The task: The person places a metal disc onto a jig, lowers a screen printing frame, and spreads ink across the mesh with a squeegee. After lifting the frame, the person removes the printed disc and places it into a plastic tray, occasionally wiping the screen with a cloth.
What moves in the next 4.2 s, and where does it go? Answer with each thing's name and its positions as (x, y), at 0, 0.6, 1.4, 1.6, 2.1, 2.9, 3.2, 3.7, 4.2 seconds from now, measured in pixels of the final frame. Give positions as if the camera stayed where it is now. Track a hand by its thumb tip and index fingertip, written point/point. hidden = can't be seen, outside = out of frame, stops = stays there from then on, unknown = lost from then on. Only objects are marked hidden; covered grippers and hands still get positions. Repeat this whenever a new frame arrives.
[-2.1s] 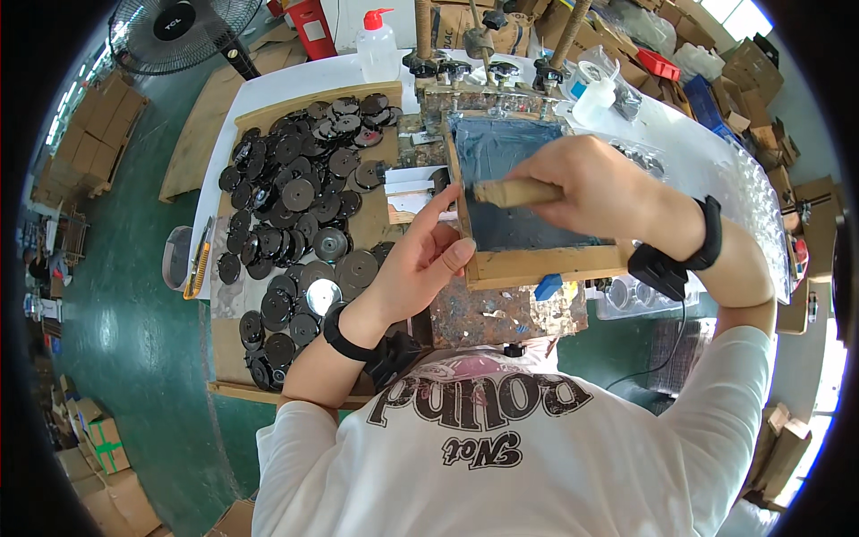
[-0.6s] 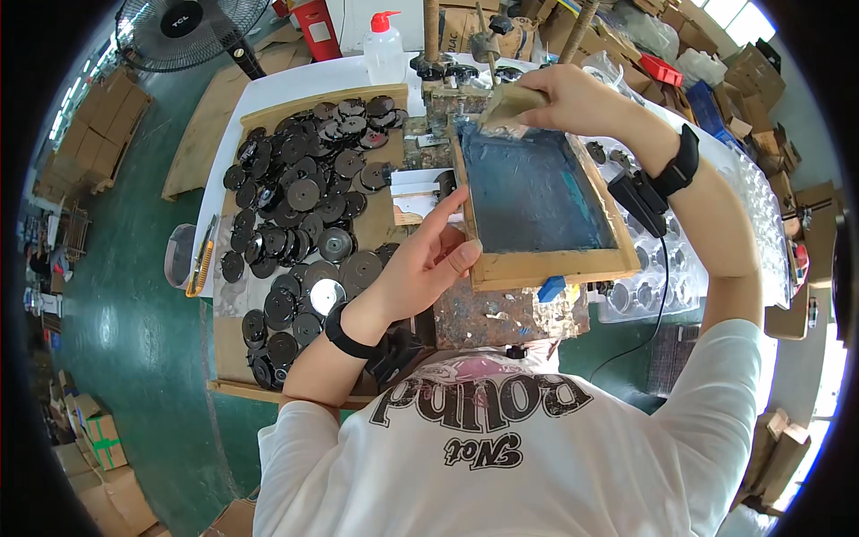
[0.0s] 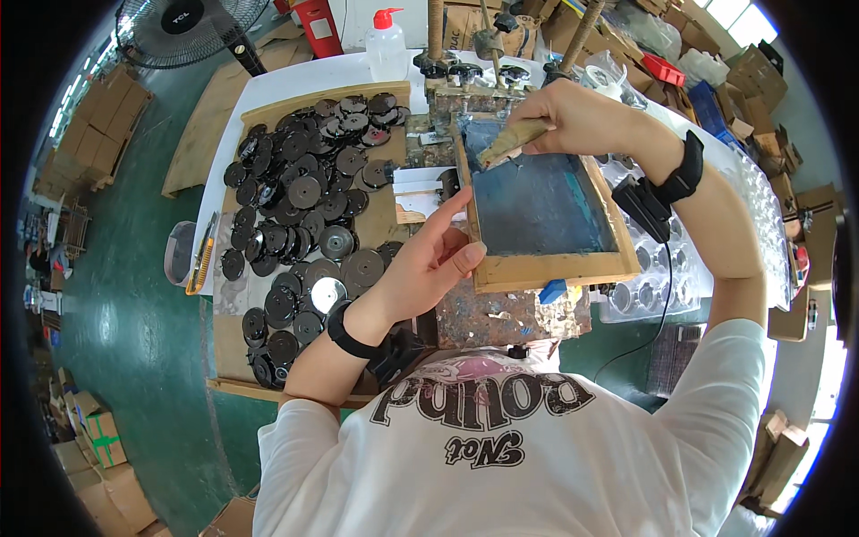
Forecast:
wooden screen printing frame: (540, 197) (537, 199) (582, 194) (642, 169) (613, 148) (598, 147) (598, 147) (530, 128) (511, 116)
wooden squeegee: (513, 140) (527, 167) (557, 79) stops
white cloth: hidden hidden hidden hidden (482, 161) (535, 227) (506, 219) (434, 134) (453, 135)
left hand: (477, 250)/(469, 192) (476, 253)/(471, 194) (477, 222)/(469, 166) (480, 170)/(468, 114) (425, 187)/(430, 150) (526, 217)/(534, 214) (498, 220)/(509, 207) (454, 135)/(444, 60) (465, 136)/(457, 89)
right hand: (532, 152)/(512, 135) (552, 173)/(530, 155) (573, 89)/(565, 70) (614, 115)/(610, 109) (522, 128)/(522, 108) (568, 194)/(556, 182) (529, 227)/(513, 183) (454, 116)/(454, 107) (470, 111)/(458, 113)

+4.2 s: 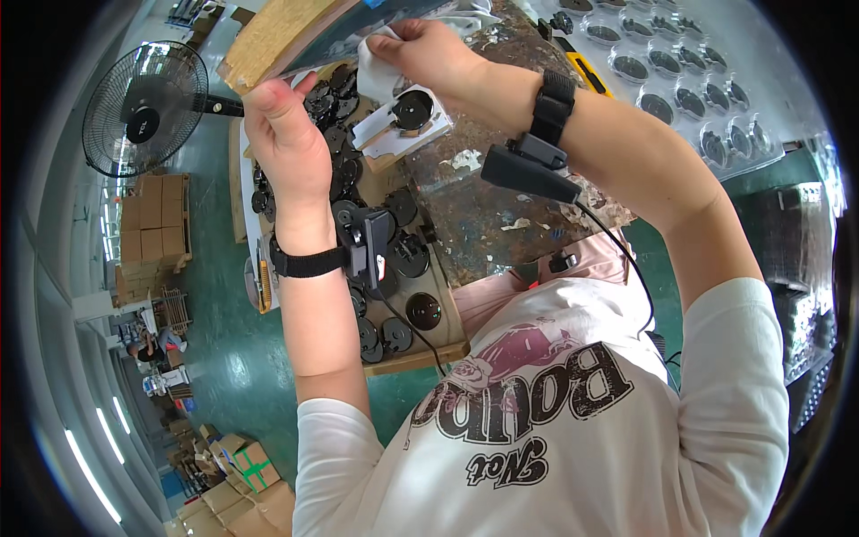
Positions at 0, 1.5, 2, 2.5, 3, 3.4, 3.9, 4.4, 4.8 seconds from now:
wooden screen printing frame: (322, 27) outside (480, 86) (486, 94) (483, 95) (409, 16) outside stops
wooden squeegee: outside outside outside (388, 46) (408, 65) outside stops
white cloth: (378, 67) (419, 45) hidden hidden hidden hidden hidden hidden hidden
black metal disc: hidden hidden hidden hidden hidden hidden (364, 224) (373, 213) (358, 159)
left hand: (251, 92)/(289, 44) (272, 97)/(301, 46) (434, 170)/(421, 127) (458, 183)/(421, 136) (454, 181)/(419, 135) (329, 136)/(319, 67) (384, 226)/(370, 195) (382, 227)/(376, 201) (364, 158)/(363, 144)
right hand: (363, 39)/(366, 47) (461, 21)/(454, 18) outside (437, 47)/(425, 30) (455, 65)/(435, 51) outside (428, 112)/(431, 84) (491, 68)/(485, 50) (606, 22)/(611, 9)

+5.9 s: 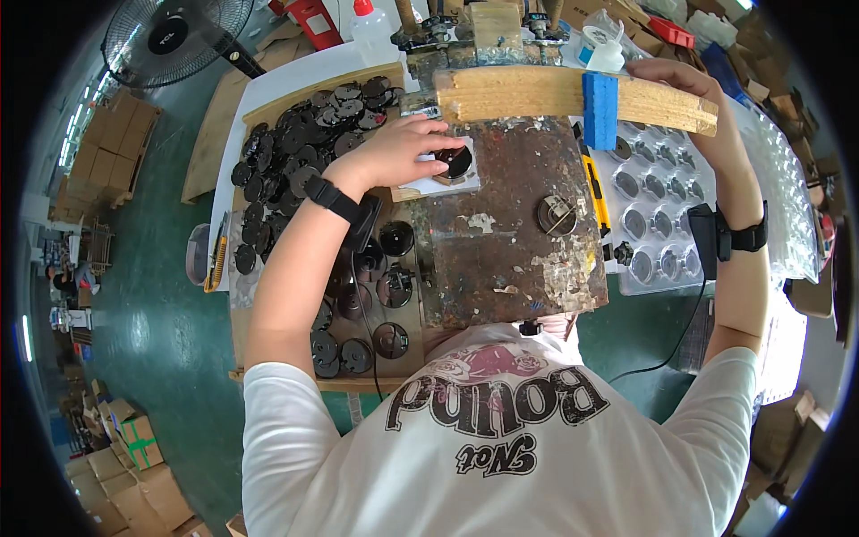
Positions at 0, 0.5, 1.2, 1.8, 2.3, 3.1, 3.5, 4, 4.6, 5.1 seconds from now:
wooden screen printing frame: (564, 89) (523, 173) (521, 173) (563, 93) (563, 93) (563, 93) (563, 93) (563, 93) (515, 171) (514, 171)
wooden squeegee: (497, 31) (503, 74) (496, 124) (499, 32) (499, 32) (499, 32) (499, 32) (499, 32) (505, 82) (495, 179)
black metal disc: (454, 160) (440, 157) (440, 157) (440, 157) (467, 143) hidden hidden hidden hidden hidden
black metal disc: hidden hidden hidden hidden (401, 234) (404, 237) (418, 176) (459, 158) (427, 159) (427, 159)
left hand: (439, 167)/(458, 142) (467, 210)/(450, 159) (465, 219)/(447, 165) (422, 182)/(422, 128) (393, 255)/(388, 217) (384, 248)/(379, 222) (408, 187)/(414, 154) (449, 164)/(459, 140) (465, 217)/(448, 159) (469, 225)/(449, 168)
right hand: (656, 91)/(636, 67) (537, 85)/(521, 57) (517, 133)/(502, 110) (554, 135)/(549, 123) (455, 163)/(459, 141) (667, 123)/(678, 126) (672, 110)/(668, 103) (648, 55)/(628, 46) (517, 91)/(507, 61) (515, 180)/(503, 161)

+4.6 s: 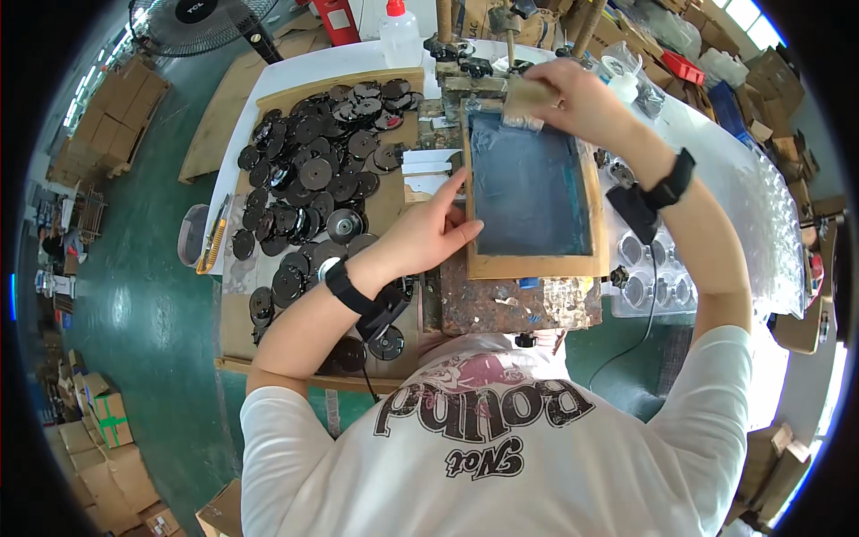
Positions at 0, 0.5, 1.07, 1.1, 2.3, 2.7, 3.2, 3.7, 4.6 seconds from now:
wooden screen printing frame: (532, 188) (528, 188) (587, 128) (593, 122) (593, 122) (593, 122) (593, 122) (558, 172) (531, 190)
wooden squeegee: (529, 102) (512, 193) (532, 58) (532, 58) (532, 58) (532, 58) (532, 58) (532, 58) (520, 130)
black metal disc: hidden hidden hidden hidden (339, 179) (387, 178) (473, 170) (460, 167) (460, 167)
left hand: (475, 227)/(464, 169) (477, 235)/(463, 178) (463, 188)/(471, 118) (453, 189)/(464, 121) (336, 160)/(340, 148) (388, 177)/(386, 146) (472, 170)/(481, 146) (446, 175)/(457, 139) (474, 228)/(466, 170)
right hand: (539, 112)/(532, 81) (528, 197)/(519, 177) (612, 112)/(610, 97) (606, 122)/(604, 105) (644, 159)/(648, 164) (688, 171)/(688, 171) (666, 108)/(656, 96) (626, 133)/(612, 116) (538, 142)/(529, 115)

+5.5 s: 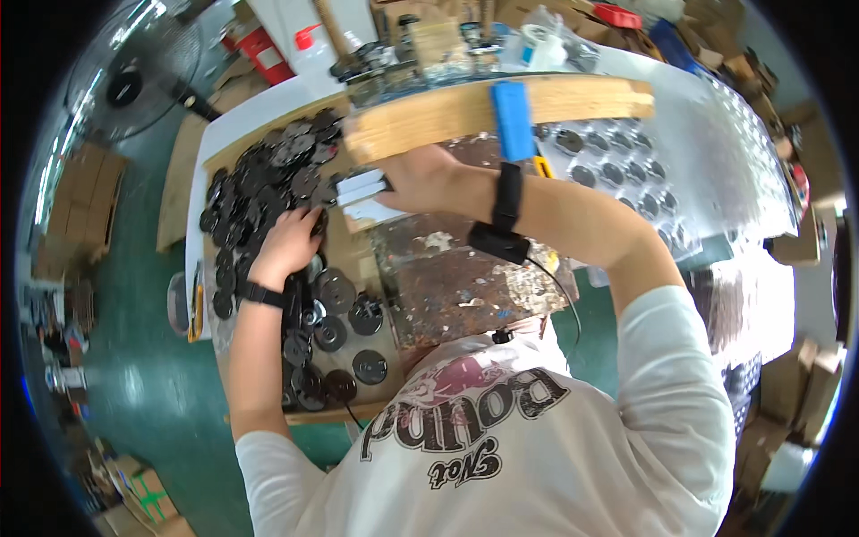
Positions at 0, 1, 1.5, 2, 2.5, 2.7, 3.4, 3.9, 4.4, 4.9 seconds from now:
wooden screen printing frame: (490, 102) (490, 102) (490, 102) (497, 99) (505, 96) (499, 121) (466, 186) (469, 185) (494, 101) (494, 101)
wooden squeegee: (439, 46) (439, 46) (439, 46) (439, 46) (439, 46) (439, 46) (421, 139) (436, 113) (429, 50) (429, 50)
black metal disc: (388, 181) (582, 176) stops
black metal disc: (317, 223) (310, 211) (408, 179) (401, 183) (399, 185) (391, 188) (371, 188) (371, 188) (371, 188) (382, 180)
left hand: (315, 238)/(316, 207) (317, 232)/(320, 196) (407, 178)/(416, 154) (408, 189)/(409, 162) (397, 190)/(410, 163) (387, 198)/(399, 162) (420, 243)/(398, 184) (416, 234)/(398, 180) (362, 216)/(364, 152) (336, 316)/(349, 283)
right hand: (380, 199)/(385, 164) (590, 158)/(590, 145) (580, 131)/(577, 118) (589, 96)/(557, 65) (586, 96)/(558, 69) (582, 104)/(557, 84) (436, 149)/(427, 128) (456, 114)/(440, 89) (516, 133)/(509, 113) (401, 182)/(399, 165)

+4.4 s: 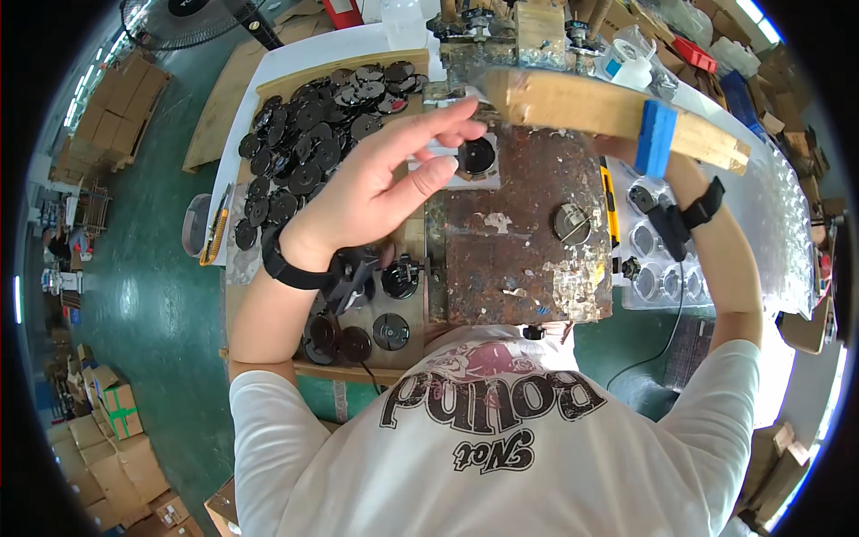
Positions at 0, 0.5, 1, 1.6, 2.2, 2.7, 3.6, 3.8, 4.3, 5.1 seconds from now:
wooden screen printing frame: (611, 110) (611, 110) (611, 110) (611, 110) (609, 105) (539, 177) (560, 170) (602, 120) (625, 105) (625, 105)
wooden squeegee: (541, 35) (541, 35) (541, 35) (541, 35) (541, 35) (539, 83) (549, 32) stops
black metal disc: (475, 156) (473, 144) (642, 196) (645, 239) stops
black metal disc: hidden (381, 257) (390, 232) (483, 148) (484, 157) (466, 153) (466, 153) (466, 153) (464, 159) (654, 241)
left hand: (450, 175)/(467, 111) (367, 271)/(390, 241) (369, 221)/(380, 208) (471, 146)/(478, 125) (460, 166)/(480, 144) (475, 208)/(471, 155) (482, 197)/(484, 138) (480, 177)/(491, 93) (388, 264)/(397, 223) (385, 293)/(378, 261)
right hand: (593, 139)/(589, 119) (472, 154)/(472, 136) (628, 200)/(629, 186) (664, 176)/(663, 168) (687, 121)/(670, 99) (557, 89)/(546, 62) (596, 65)/(586, 43) (631, 91)/(624, 81) (465, 154)/(472, 130) (637, 249)/(637, 227)

